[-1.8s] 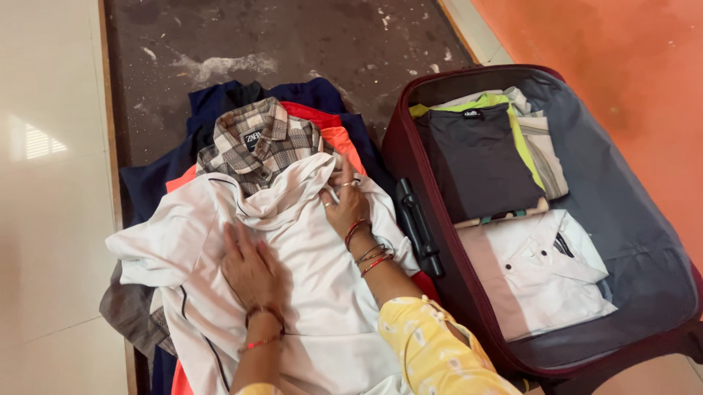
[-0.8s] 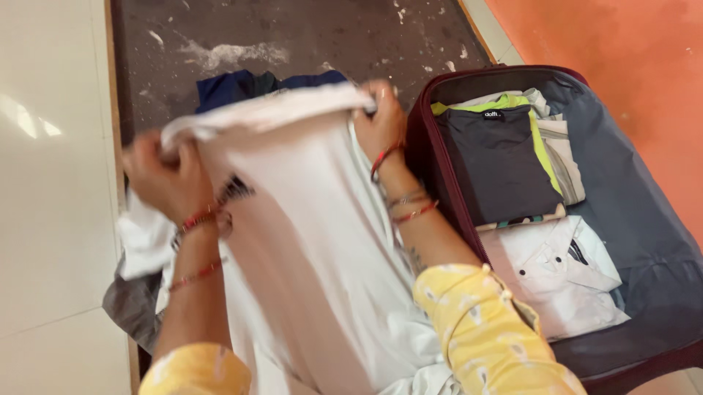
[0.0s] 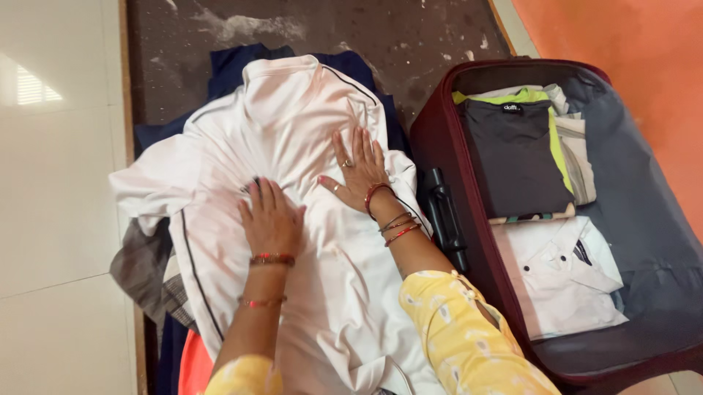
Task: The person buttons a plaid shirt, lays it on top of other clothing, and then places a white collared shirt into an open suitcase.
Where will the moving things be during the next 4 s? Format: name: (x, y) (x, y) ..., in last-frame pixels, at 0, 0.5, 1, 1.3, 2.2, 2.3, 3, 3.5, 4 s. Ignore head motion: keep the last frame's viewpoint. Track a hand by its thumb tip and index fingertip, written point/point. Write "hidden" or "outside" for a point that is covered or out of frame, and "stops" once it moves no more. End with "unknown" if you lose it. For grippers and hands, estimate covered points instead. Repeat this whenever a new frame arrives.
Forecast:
white Adidas T-shirt: (302, 230) (310, 250) (320, 247) (330, 261) (316, 282) (316, 281) (313, 257) (313, 266) (311, 258)
left hand: (306, 208)/(270, 181) (349, 337)/(291, 279) outside/(312, 331) outside/(306, 383) (373, 338)/(334, 292) (370, 339)/(330, 300) (377, 347)/(337, 301) (373, 339)/(334, 295) (375, 340)/(335, 299)
right hand: (320, 180)/(339, 130) (345, 245)/(355, 201) (381, 343)/(385, 287) outside/(397, 320) (424, 364)/(423, 351) (433, 348)/(436, 328) (403, 197)/(415, 180) (476, 102)/(501, 69) (388, 250)/(411, 207)

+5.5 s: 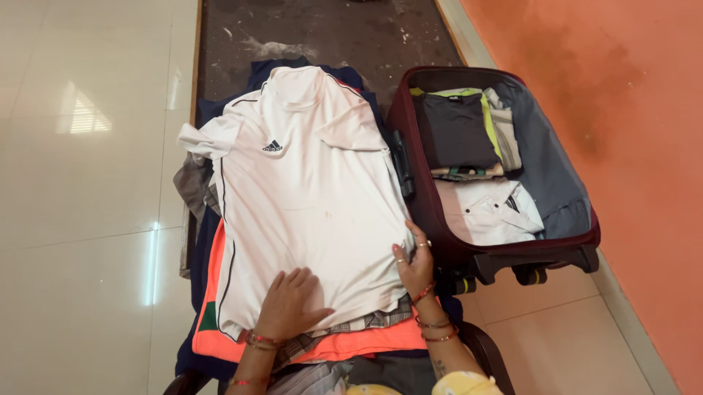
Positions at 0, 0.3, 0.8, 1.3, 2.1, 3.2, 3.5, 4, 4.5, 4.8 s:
left hand: (331, 311)/(312, 279) (334, 313)/(311, 284) (333, 315)/(316, 289) (325, 168)/(316, 170) (320, 142)/(291, 138) (193, 148)/(185, 134) (243, 160)/(243, 155) (324, 220)/(287, 193) (338, 241)/(289, 195) (339, 241)/(291, 194)
right hand: (396, 247)/(408, 223) (415, 270)/(411, 240) (348, 236)/(357, 202) (352, 230)/(358, 207) (351, 235)/(357, 213) (356, 231)/(360, 211) (356, 231)/(361, 210) (355, 231)/(359, 211) (356, 181)/(368, 162) (357, 137)/(384, 126)

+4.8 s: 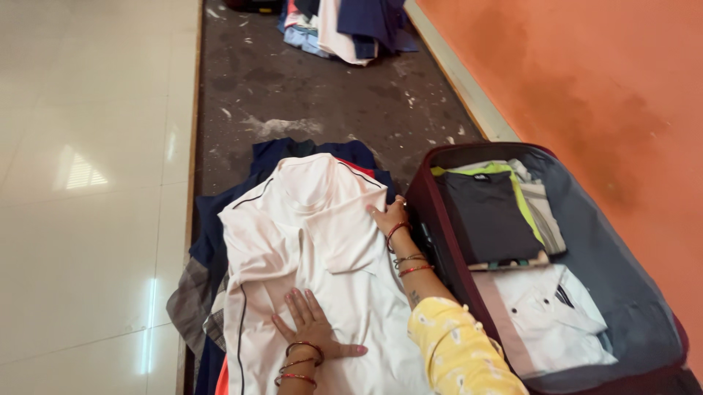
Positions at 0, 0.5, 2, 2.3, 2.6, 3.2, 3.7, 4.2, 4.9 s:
white Adidas T-shirt: (313, 291) (320, 292) (322, 295) (327, 302) (321, 317) (332, 321) (340, 318) (343, 324) (344, 326)
left hand: (365, 354)/(303, 291) (366, 353)/(304, 291) (367, 352)/(303, 291) (372, 355)/(305, 297) (363, 354)/(306, 314) outside/(316, 365) outside outside outside
right hand: (370, 208)/(398, 192) (335, 217)/(344, 188) (352, 285)/(365, 246) (357, 310)/(369, 271) (364, 351)/(374, 304) outside/(390, 326) outside/(412, 342) outside outside/(474, 391)

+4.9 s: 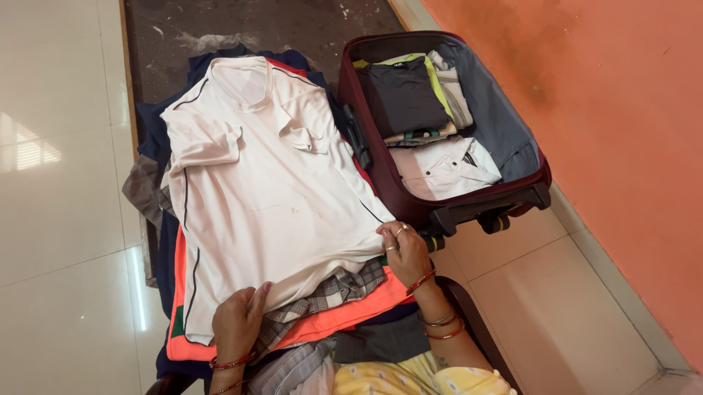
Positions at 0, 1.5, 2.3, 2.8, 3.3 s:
white Adidas T-shirt: (272, 189) (277, 189) (279, 199) (275, 206) (273, 204)
left hand: (267, 286)/(251, 315) (232, 318)/(234, 296) (196, 354)/(201, 337) (319, 285)/(284, 249) (329, 246)/(305, 218)
right hand: (384, 233)/(379, 230) (362, 287)/(354, 255) (378, 281)/(372, 264) (328, 283)/(330, 238) (331, 266)/(331, 235)

